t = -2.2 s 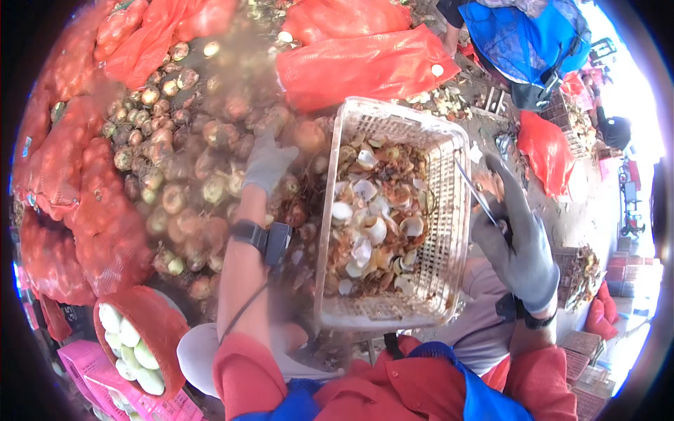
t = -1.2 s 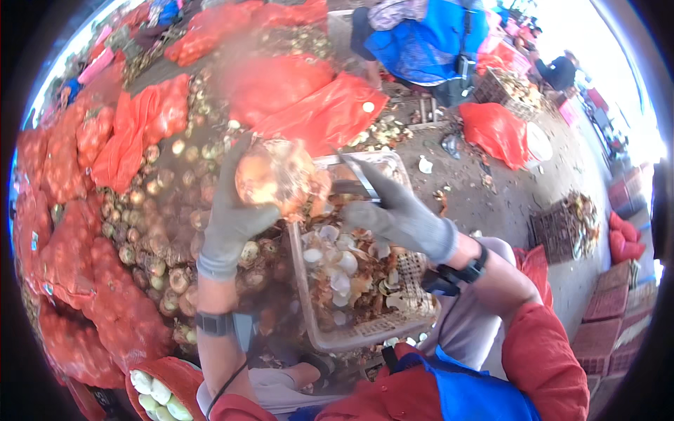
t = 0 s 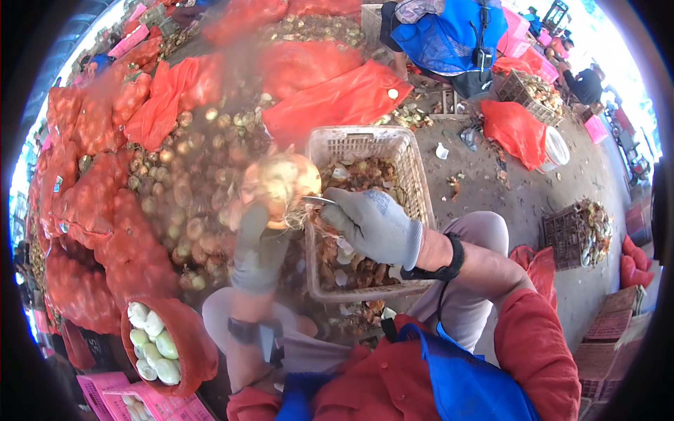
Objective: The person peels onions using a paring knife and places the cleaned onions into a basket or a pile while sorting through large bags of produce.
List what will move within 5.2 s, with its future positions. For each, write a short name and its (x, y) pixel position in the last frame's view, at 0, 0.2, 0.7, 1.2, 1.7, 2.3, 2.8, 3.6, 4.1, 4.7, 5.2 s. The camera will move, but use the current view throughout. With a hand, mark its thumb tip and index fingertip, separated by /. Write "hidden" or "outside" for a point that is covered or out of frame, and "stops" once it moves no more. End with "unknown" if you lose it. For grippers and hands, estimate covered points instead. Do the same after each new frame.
curved paring knife: (319, 200) (319, 200) (312, 179) (331, 147) (316, 155) (323, 114) (311, 130) (293, 152) (349, 131) (320, 219) (314, 215)
large onion: (282, 189) (285, 186) (255, 183) (280, 159) (279, 173) (299, 177) (281, 173) (308, 177) (329, 193) (305, 194) (303, 194)
left hand: (248, 201)/(270, 169) (278, 202)/(285, 169) (253, 203)/(259, 182) (274, 197)/(259, 165) (280, 212)/(244, 150) (299, 213)/(265, 164) (247, 199)/(269, 177) (282, 203)/(294, 164) (312, 209)/(313, 164) (316, 217)/(301, 168) (310, 214)/(295, 176)
right hand: (329, 212)/(337, 211) (323, 216)/(330, 216) (319, 201)/(322, 195) (319, 168)/(314, 181) (316, 179)/(324, 170) (314, 149)/(321, 162) (333, 193)/(326, 189) (318, 207)/(322, 138) (356, 165)/(356, 149) (349, 214)/(349, 197) (347, 207)/(344, 193)

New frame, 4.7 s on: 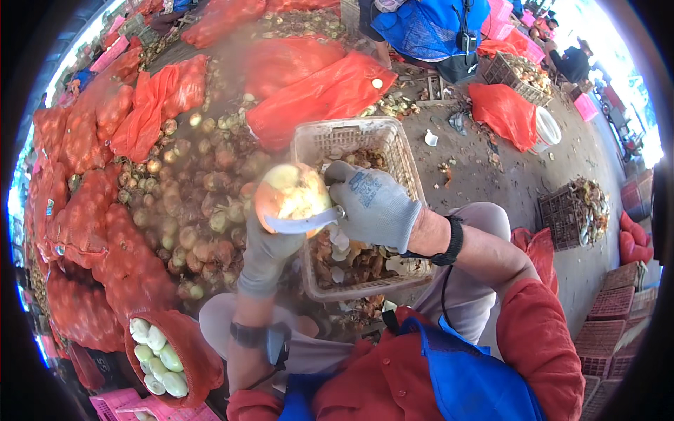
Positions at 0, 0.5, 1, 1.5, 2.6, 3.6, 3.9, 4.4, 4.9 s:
curved paring knife: (311, 222) (305, 218) (319, 198) (334, 177) (307, 186) (293, 190) (299, 147) (290, 165) (288, 176)
large onion: (292, 199) (290, 198) (299, 212) (267, 193) (277, 215) (266, 190) (276, 203) (273, 198) (253, 188)
left hand: (306, 221)/(287, 171) (300, 217)/(282, 179) (313, 244)/(298, 186) (269, 232)/(252, 168) (304, 246)/(247, 186) (287, 207)/(251, 161) (293, 220)/(250, 169) (284, 227)/(255, 170) (244, 223)/(245, 173)
right hand: (340, 214)/(339, 196) (338, 207)/(334, 193) (336, 184)/(336, 175) (340, 213)/(339, 215) (311, 223)/(291, 194) (316, 194)/(314, 148) (318, 173)/(304, 147) (307, 188)/(285, 163) (310, 195)/(307, 139)

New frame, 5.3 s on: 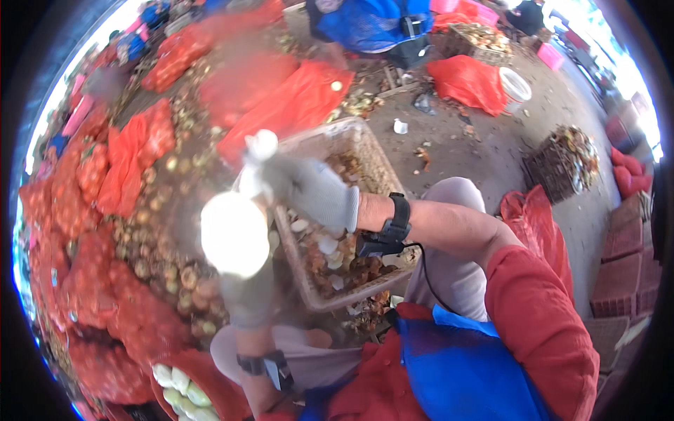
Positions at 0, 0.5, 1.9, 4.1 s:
curved paring knife: (256, 168) (270, 196) (306, 140) (311, 171)
large onion: (235, 234) (265, 231) (248, 227) (293, 193)
left hand: (268, 246)/(237, 197) (258, 268)/(243, 200) (214, 279)/(223, 212) (242, 216)/(260, 188)
right hand: (274, 180)/(263, 156) (289, 212)/(271, 192) (294, 160)/(291, 147) (300, 199)/(285, 177)

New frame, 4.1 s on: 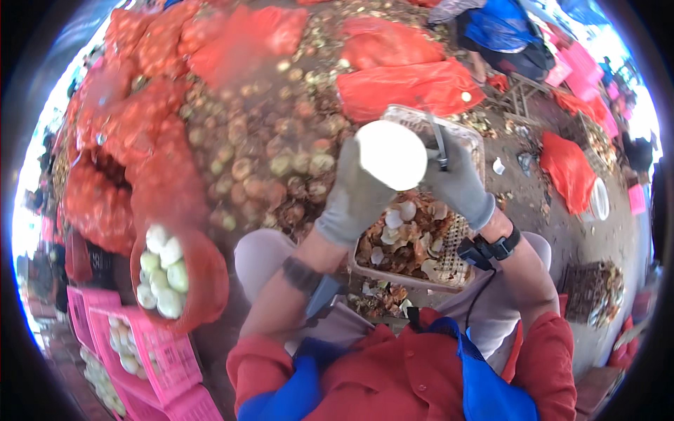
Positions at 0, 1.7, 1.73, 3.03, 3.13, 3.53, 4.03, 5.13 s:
curved paring knife: (439, 144) (441, 176) (443, 177) (486, 119) (481, 122) (483, 165) (486, 153) (453, 174)
large onion: (391, 155) (158, 264) (158, 264) hidden hidden hidden hidden hidden
left hand: (367, 141)/(386, 130) (267, 266)/(261, 260) (270, 262)/(265, 257) (281, 104)/(280, 66) (297, 114)/(293, 80) (324, 159)/(319, 149) (317, 115)/(325, 113) (368, 134)/(402, 125)
right hand: (416, 160)/(412, 134) (431, 191)/(427, 171) (431, 194)/(428, 173) (473, 143)/(468, 118) (471, 144)/(466, 122) (478, 171)/(483, 162) (482, 162)/(483, 156) (447, 204)/(433, 203)

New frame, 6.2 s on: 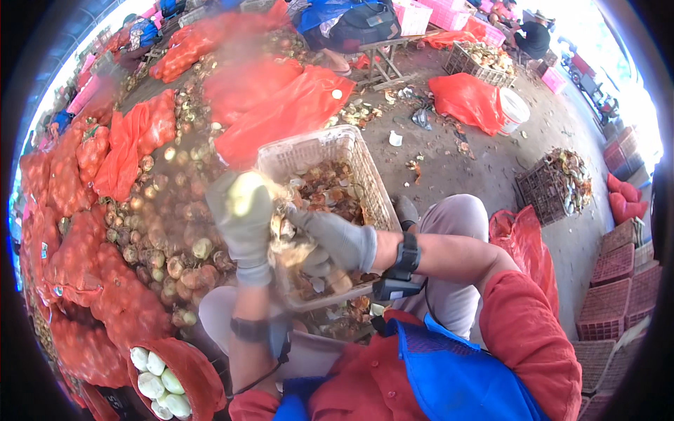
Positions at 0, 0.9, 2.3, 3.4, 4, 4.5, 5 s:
curved paring knife: (286, 208) (303, 175) (307, 196) (273, 213) (288, 200) (308, 145) (311, 152)
small yellowish onion: (249, 196) (268, 193) (277, 215) (268, 214) (285, 208) (279, 195) (256, 199)
left hand: (255, 187)/(239, 175) (286, 211)/(256, 165) (292, 227)/(274, 199) (245, 219)/(271, 190) (299, 223)/(292, 185) (258, 203)/(277, 174) (253, 215)/(257, 179)
right hand: (289, 208)/(288, 238) (291, 198)/(282, 179) (321, 202)/(313, 190) (300, 266)/(290, 272) (316, 209)/(299, 181) (306, 176)/(297, 164) (313, 168)/(310, 154)

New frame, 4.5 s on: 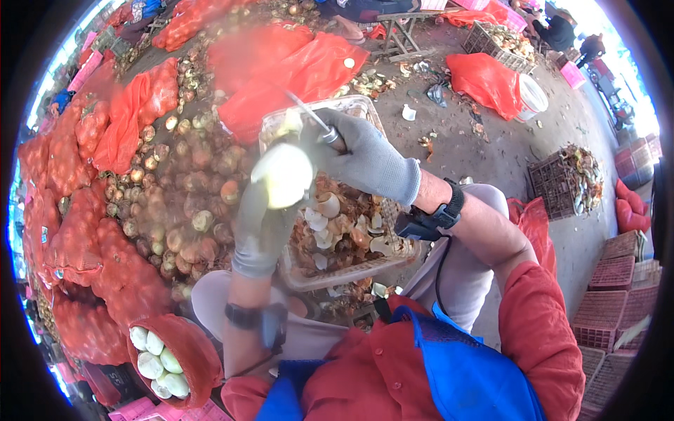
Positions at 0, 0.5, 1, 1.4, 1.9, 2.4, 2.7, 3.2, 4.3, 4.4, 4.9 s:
curved paring knife: (316, 121) (320, 128) (294, 156) (282, 172) (280, 140) (275, 141) (282, 166) (326, 73) (323, 110) (337, 101) (338, 98)
small yellowish onion: (282, 176) (256, 179) (275, 180) (261, 171) (257, 176) (266, 176) (265, 170) (278, 171) (166, 277) (140, 327) (154, 342)
left hand: (257, 186)/(280, 151) (251, 201)/(258, 157) (240, 207)/(272, 147) (240, 198)/(258, 155) (228, 196)/(254, 153) (241, 196)/(271, 153) (251, 183)/(267, 146) (225, 170)/(278, 146) (170, 300)/(148, 282) (145, 334)/(127, 328) (158, 304)/(144, 295)
right hand: (313, 156)/(302, 142) (321, 147)/(318, 130) (297, 181)/(300, 167) (303, 186)/(296, 138) (292, 172)/(277, 164) (297, 163)/(276, 157) (301, 168)/(294, 183) (359, 83)/(380, 153) (341, 117)/(337, 125) (348, 112)/(337, 110) (350, 111)/(342, 111)

